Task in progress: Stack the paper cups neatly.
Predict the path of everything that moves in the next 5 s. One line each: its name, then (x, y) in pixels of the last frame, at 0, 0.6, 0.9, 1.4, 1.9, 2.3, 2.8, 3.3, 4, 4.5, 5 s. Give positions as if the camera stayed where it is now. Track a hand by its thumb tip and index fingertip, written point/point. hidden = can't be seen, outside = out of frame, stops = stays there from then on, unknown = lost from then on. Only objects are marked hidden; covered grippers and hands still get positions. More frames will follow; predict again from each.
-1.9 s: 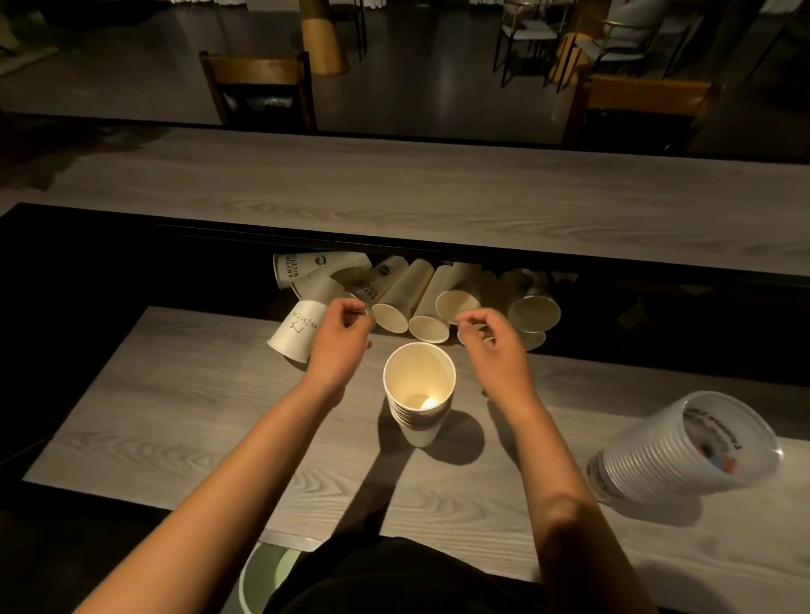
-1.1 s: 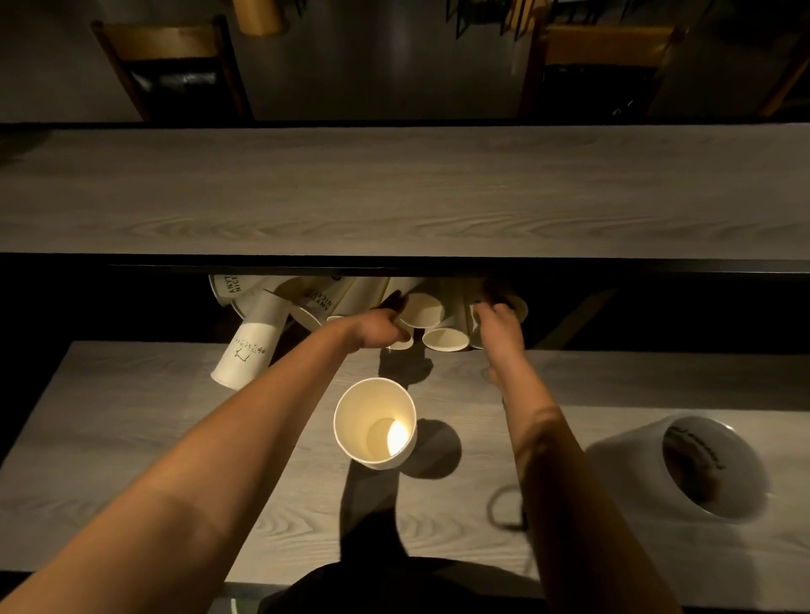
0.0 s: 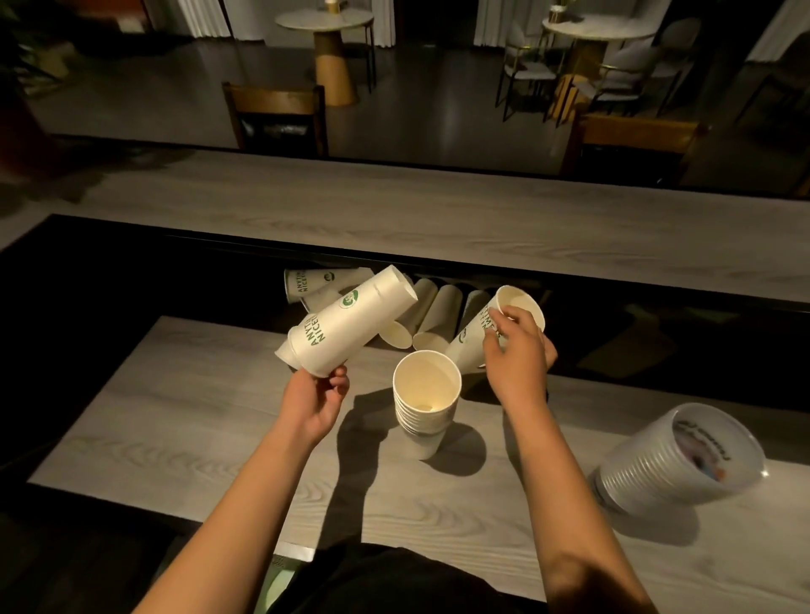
white paper cup with green print: (353, 320) (387, 335) (424, 356) (436, 377) hidden hidden hidden hidden hidden hidden hidden
white paper cup with green print: (491, 329) (476, 331) (486, 320) (499, 272) (424, 355) (420, 379) hidden hidden hidden hidden hidden
white paper cup with green print: (472, 311) (472, 311) (472, 311) (472, 311) (472, 311) (472, 311) (472, 311) (472, 311) (446, 308) (379, 335) (381, 341)
white paper cup with green print: (517, 316) (517, 316) (517, 316) (517, 316) (517, 316) (517, 316) (517, 316) (517, 316) (505, 322) (479, 341) (484, 350)
left hand: (331, 367)/(334, 346) (330, 312)/(346, 295) (392, 328)/(399, 306) (410, 356)/(413, 355) (394, 360)/(396, 372) (377, 359)/(380, 367) (413, 347)/(428, 330) (439, 362)/(471, 342) (424, 326)/(430, 303) (349, 374)/(349, 365) (326, 324)/(332, 325)
right hand: (490, 332)/(490, 311) (488, 322)/(473, 317) (497, 313)/(491, 312) (524, 253)/(545, 251) (420, 387)/(435, 374) (415, 407)/(422, 393) (514, 322)/(509, 325) (507, 340)/(505, 335) (510, 340)/(516, 337) (503, 343)/(502, 322) (492, 320)/(497, 301)

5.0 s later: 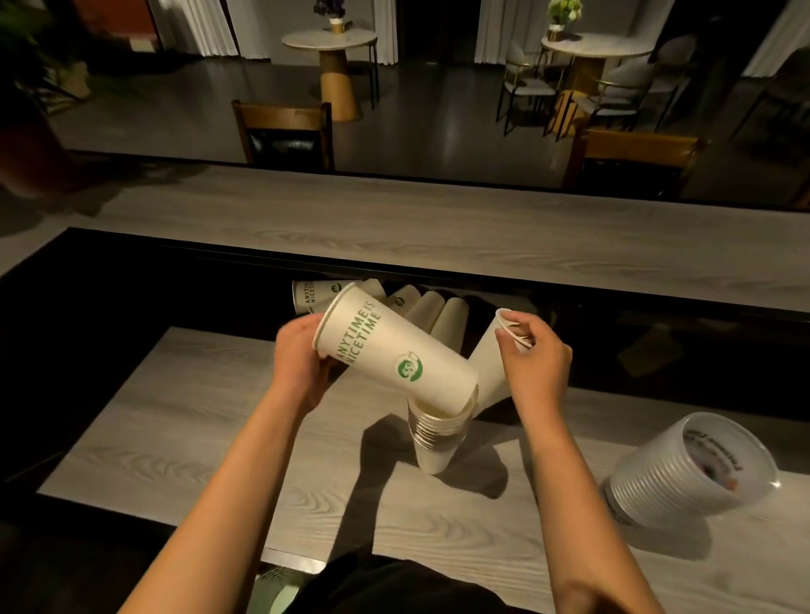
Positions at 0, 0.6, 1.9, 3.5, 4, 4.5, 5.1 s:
white paper cup with green print: (395, 351) (440, 363) hidden hidden hidden hidden hidden
white paper cup with green print: (494, 360) (507, 333) (432, 379) hidden hidden hidden hidden
white paper cup with green print: (425, 310) (425, 310) (425, 310) (410, 357) (387, 396) (363, 321) (435, 343)
white paper cup with green print: (451, 322) (451, 322) (451, 322) (463, 348) (477, 362) (487, 334) (504, 315)
left hand: (338, 334)/(345, 335) (405, 330)/(415, 320) (395, 361)/(404, 364) (399, 380)/(397, 376) (359, 415)/(358, 409) (309, 355)/(304, 336) (398, 350)/(425, 334)
right hand: (500, 330)/(504, 311) (511, 292)/(514, 274) (416, 419)/(413, 409) (469, 374)/(482, 351) (487, 360)/(493, 345) (515, 330)/(503, 311) (544, 296)/(522, 279)

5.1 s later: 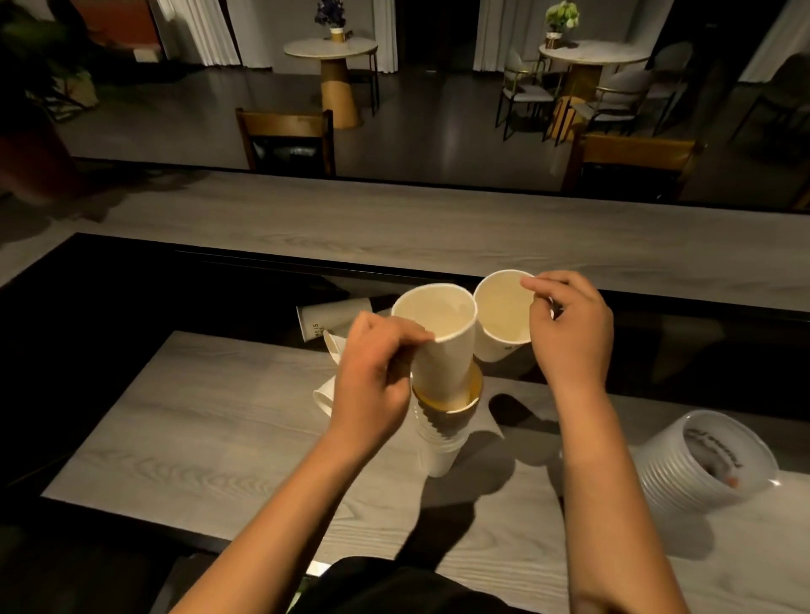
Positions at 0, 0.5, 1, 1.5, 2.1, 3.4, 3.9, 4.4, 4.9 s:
white paper cup with green print: (438, 342) (455, 369) hidden hidden hidden hidden hidden hidden hidden
white paper cup with green print: (505, 315) (521, 276) (487, 328) (443, 376) hidden hidden hidden hidden hidden
white paper cup with line drawing: (329, 395) (329, 395) (329, 395) (329, 395) (404, 362) (372, 335) (388, 306) (431, 334) (464, 356)
white paper cup with green print: (414, 320) (414, 320) (414, 320) (414, 320) (438, 327) (472, 340) (498, 328) (525, 296) (554, 251)
left hand: (402, 349)/(427, 333) (441, 396)/(449, 392) (405, 383)/(406, 370) (379, 400)/(381, 384) (386, 404)/(391, 403) (316, 351)/(306, 342) (319, 277)/(317, 266) (424, 326)/(432, 319) (455, 403)/(462, 392)
right hand: (544, 296)/(522, 279) (583, 248)/(574, 225) (515, 277)/(499, 267) (440, 348)/(433, 346) (447, 358)/(435, 346) (487, 340)/(484, 321) (516, 322)/(511, 305) (566, 289)/(547, 266) (632, 245)/(628, 209)

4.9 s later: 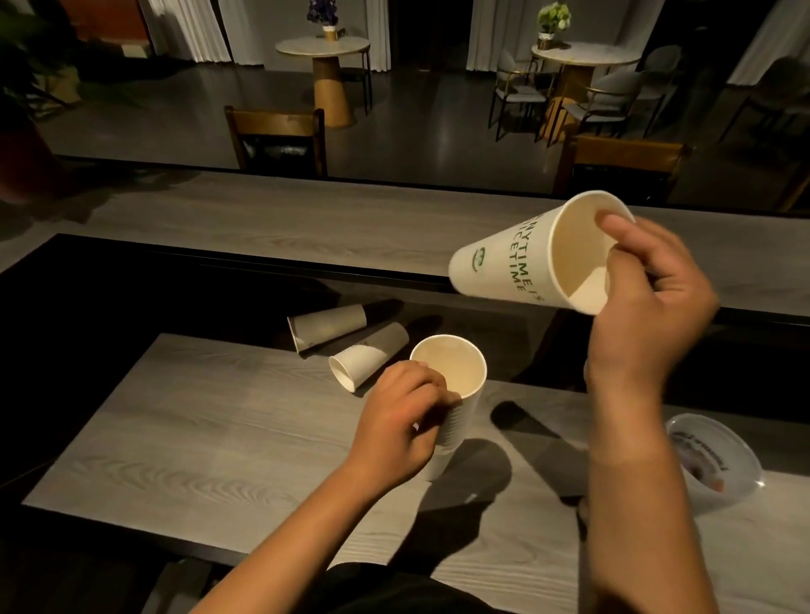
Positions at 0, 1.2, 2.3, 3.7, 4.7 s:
white paper cup with green print: (542, 257) (441, 373) hidden hidden hidden
white paper cup with green print: (327, 327) (327, 327) (361, 328) (352, 295) (439, 363)
white paper cup with line drawing: (368, 356) (368, 356) (368, 356) (479, 358) (534, 332)
left hand: (443, 409)/(450, 398) (329, 390)/(325, 374) (359, 379)/(362, 361) (334, 310)/(340, 290) (416, 404)/(433, 393)
right hand: (619, 252)/(614, 216) (443, 306)/(430, 302) (395, 389)/(413, 373) (499, 349)/(494, 350) (582, 309)/(571, 312)

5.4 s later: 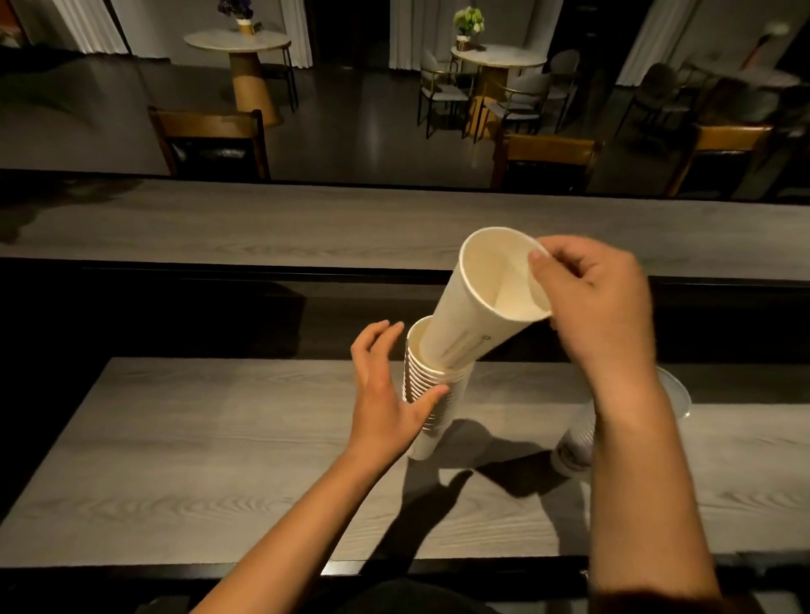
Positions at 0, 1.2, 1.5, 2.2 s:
stack of white paper cups: (433, 395) (492, 365) (545, 371) (505, 319)
stack of clear plastic cups: (585, 437) (585, 437) (583, 418) (531, 343)
left hand: (449, 388)/(404, 324) (529, 418)/(490, 364) (583, 422)/(550, 369) (550, 353)/(512, 317)
right hand: (539, 245)/(518, 246) (639, 413)/(727, 390) (584, 448)/(597, 436) (547, 364)/(565, 335)

